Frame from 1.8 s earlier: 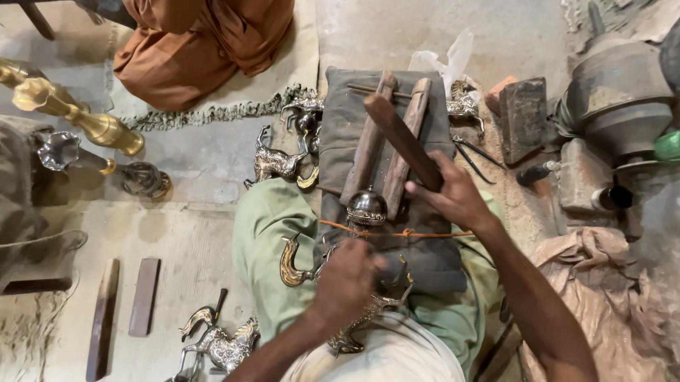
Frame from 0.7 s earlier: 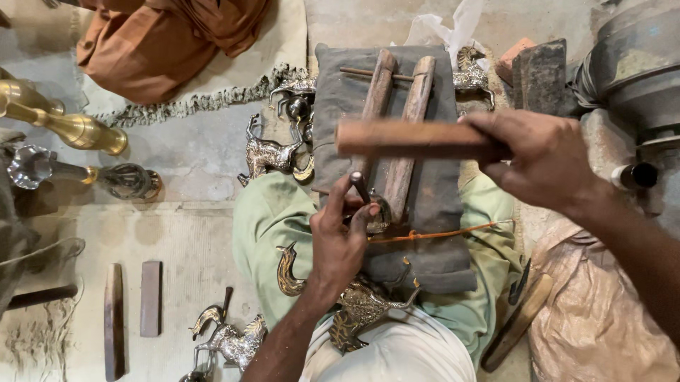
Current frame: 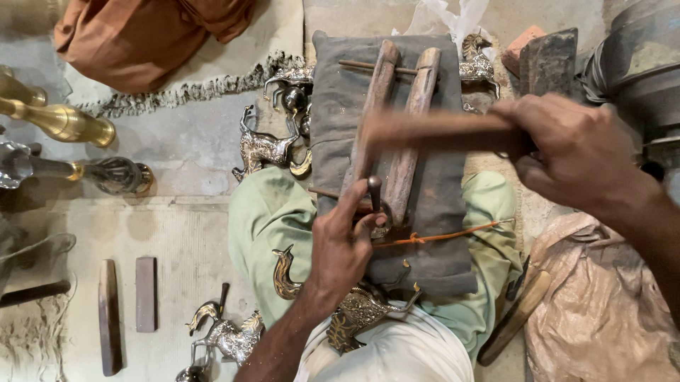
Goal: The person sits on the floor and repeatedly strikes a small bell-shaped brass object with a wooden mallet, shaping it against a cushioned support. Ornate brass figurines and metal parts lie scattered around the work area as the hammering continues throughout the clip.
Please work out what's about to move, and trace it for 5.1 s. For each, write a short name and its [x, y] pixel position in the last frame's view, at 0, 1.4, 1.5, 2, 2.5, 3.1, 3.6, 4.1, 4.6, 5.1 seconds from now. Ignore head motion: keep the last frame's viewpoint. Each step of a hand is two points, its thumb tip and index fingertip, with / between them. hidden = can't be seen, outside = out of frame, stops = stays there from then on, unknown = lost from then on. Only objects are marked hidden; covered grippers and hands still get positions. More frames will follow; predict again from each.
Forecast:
wooden mallet stick: [457, 133] [392, 232] [407, 217] [422, 141] [479, 101] [470, 141] [479, 143] [499, 110] [443, 90] [477, 114]
small metal chisel: [375, 195] [327, 262] [326, 272] [339, 206] [372, 167] [399, 171] [397, 177] [374, 173] [356, 168] [367, 171]
left hand: [371, 214]/[371, 177] [317, 277]/[328, 251] [316, 287]/[326, 264] [336, 226]/[338, 194] [369, 188]/[364, 144] [366, 192]/[404, 156] [370, 197]/[393, 157] [386, 197]/[381, 150] [367, 200]/[354, 160] [368, 202]/[367, 154]
right hand: [516, 143]/[498, 106] [416, 245]/[412, 226] [417, 256]/[417, 230] [472, 158]/[464, 129] [524, 94]/[509, 63] [526, 158]/[519, 124] [530, 151]/[516, 116] [553, 112]/[528, 75] [510, 103]/[487, 56] [524, 117]/[497, 82]

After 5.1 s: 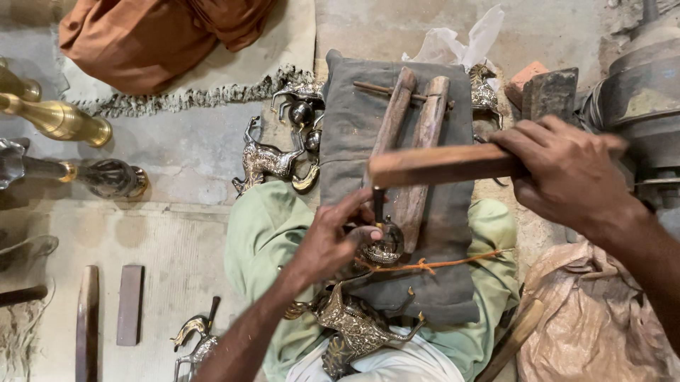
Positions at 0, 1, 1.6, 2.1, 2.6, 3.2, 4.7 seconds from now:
wooden mallet stick: [478, 162] [482, 158] [464, 141] [439, 87] [465, 138] [488, 153] [444, 111]
small metal chisel: [379, 205] [381, 203] [355, 199] [361, 196] [388, 201] [391, 203] [359, 181]
left hand: [378, 233]/[380, 190] [377, 233]/[381, 191] [370, 230]/[363, 193] [374, 231]/[368, 190] [379, 228]/[389, 185] [378, 230]/[396, 191] [370, 209]/[361, 172]
right hand: [518, 170]/[497, 137] [524, 161]/[512, 139] [508, 155]/[489, 115] [498, 140]/[492, 110] [522, 169]/[509, 128] [529, 164]/[512, 135] [487, 108]/[458, 101]

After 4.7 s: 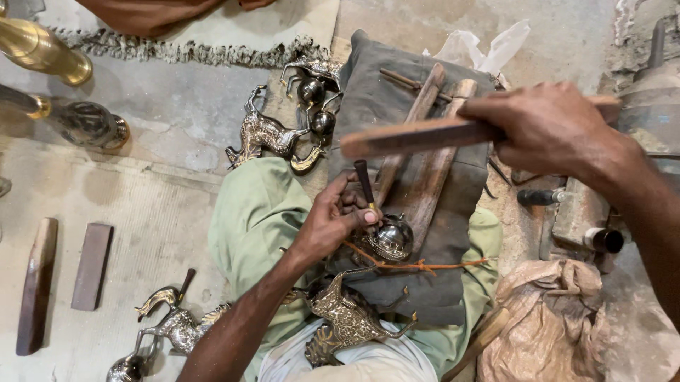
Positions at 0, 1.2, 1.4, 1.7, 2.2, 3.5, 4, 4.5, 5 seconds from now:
wooden mallet stick: [457, 132] [458, 90] [439, 100] [430, 115] [443, 129] [585, 211] [493, 233] [484, 215] [513, 223]
small metal chisel: [365, 185] [382, 182] [371, 183] [358, 187] [395, 190] [451, 225] [445, 228] [438, 219] [441, 219]
left hand: [373, 214]/[367, 175] [382, 211]/[383, 170] [375, 209]/[373, 171] [374, 211]/[361, 182] [400, 218]/[398, 177] [407, 235]/[470, 216] [413, 237]/[468, 219] [402, 226]/[453, 205] [413, 229]/[451, 210]
right hand: [498, 137]/[472, 124] [503, 148]/[503, 122] [497, 132]/[476, 98] [496, 130]/[468, 118] [487, 174]/[485, 140] [520, 242]/[523, 237] [517, 257]/[522, 246] [496, 249]/[509, 226] [523, 257]/[541, 227]

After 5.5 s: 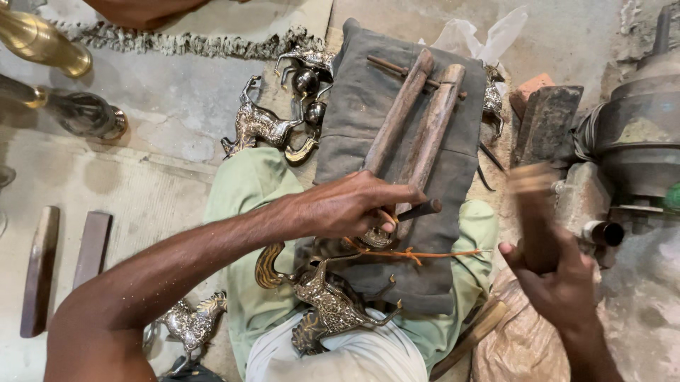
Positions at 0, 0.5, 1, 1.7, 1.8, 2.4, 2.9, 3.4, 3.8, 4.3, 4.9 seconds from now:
wooden mallet stick: [534, 218] [493, 233] [605, 188] [540, 193] [518, 192] [509, 198] [593, 131] [618, 121] [500, 170] [486, 187] [502, 165]
small metal chisel: [418, 211] [416, 213] [406, 204] [404, 202] [404, 201] [406, 201] [398, 186] [400, 186] [397, 185] [392, 193] [331, 179]
left hand: [393, 229]/[432, 203] [393, 229]/[429, 204] [387, 223]/[416, 192] [386, 224]/[416, 188] [385, 223]/[415, 189] [386, 220]/[415, 187] [381, 215]/[406, 173] [382, 213]/[410, 175] [382, 213]/[409, 169] [375, 214]/[396, 189] [345, 208]/[334, 164]
right hand: [507, 251]/[542, 224] [506, 268]/[526, 226] [535, 232]/[568, 198] [544, 224]/[558, 195] [540, 224]/[545, 191] [538, 225]/[542, 188] [533, 192]/[556, 166] [544, 181]/[568, 159] [563, 184]/[558, 158] [535, 228]/[541, 186] [434, 205]/[441, 195]

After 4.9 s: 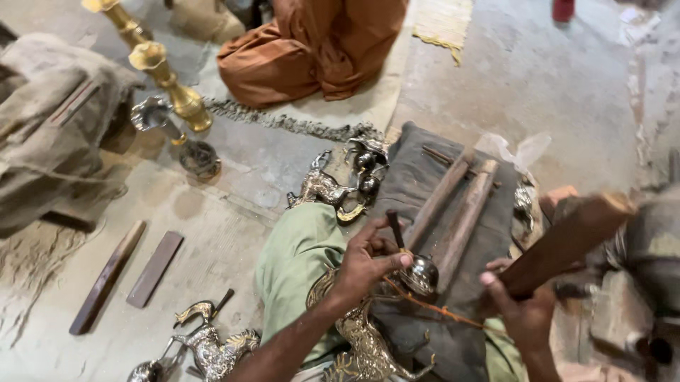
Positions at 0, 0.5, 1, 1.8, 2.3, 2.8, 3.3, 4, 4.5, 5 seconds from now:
wooden mallet stick: [558, 246] [560, 254] [537, 278] [584, 204] [518, 243] [561, 263] [540, 256] [457, 199] [489, 213] [516, 243]
small metal chisel: [396, 231] [428, 255] [426, 274] [436, 258] [436, 254] [439, 259] [441, 260] [403, 256] [400, 245] [418, 257]
two-pronged wooden clamp: [449, 215] [449, 215] [449, 215] [449, 215] [449, 215] [449, 215] [449, 215] [472, 209] [471, 232] [478, 222]
left hand: [408, 257]/[399, 220] [441, 276]/[427, 233] [434, 279]/[442, 253] [440, 273]/[434, 241] [438, 270]/[434, 238] [439, 270]/[436, 235] [439, 272]/[442, 235] [421, 277]/[404, 243] [421, 268]/[405, 236] [431, 268]/[420, 234]
right hand: [488, 276]/[495, 268] [548, 305]/[569, 277] [587, 288]/[595, 271] [592, 269]/[597, 241] [608, 277]/[598, 252] [608, 276]/[609, 257] [595, 276]/[589, 246] [464, 240]/[467, 214] [488, 265]/[503, 243] [560, 258]/[552, 218]

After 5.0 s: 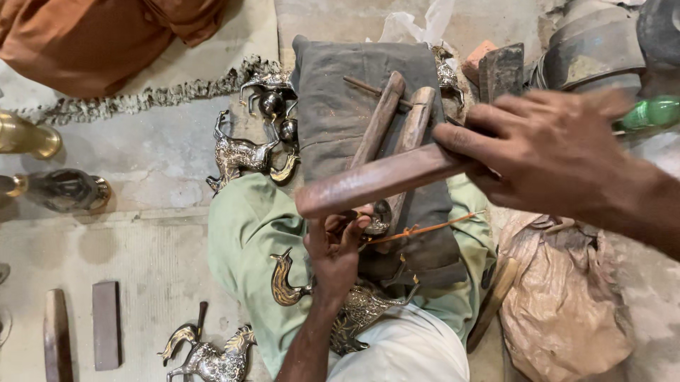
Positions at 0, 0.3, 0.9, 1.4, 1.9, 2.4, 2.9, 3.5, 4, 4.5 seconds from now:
wooden mallet stick: [425, 167] [450, 142] [395, 140] [379, 125] [401, 141] [442, 132] [411, 146] [406, 147] [428, 134] [419, 121]
small metal chisel: [344, 215] [349, 214] [344, 208] [344, 206] [345, 206] [349, 208] [351, 211] [343, 201] stops
left hand: [361, 218]/[336, 193] [361, 221]/[337, 196] [364, 216]/[337, 196] [364, 215]/[332, 189] [363, 214]/[335, 188] [364, 215]/[345, 194] [368, 221]/[343, 194] [360, 214]/[336, 182] [360, 213]/[332, 185] [358, 211]/[324, 182]
right hand: [467, 166]/[449, 128] [464, 142]/[453, 115] [454, 128]/[443, 94] [460, 132]/[448, 99] [465, 135]/[451, 105] [465, 127]/[455, 108] [474, 140]/[459, 109] [461, 150]/[430, 109] [475, 124]/[463, 121] [456, 107]/[449, 103]

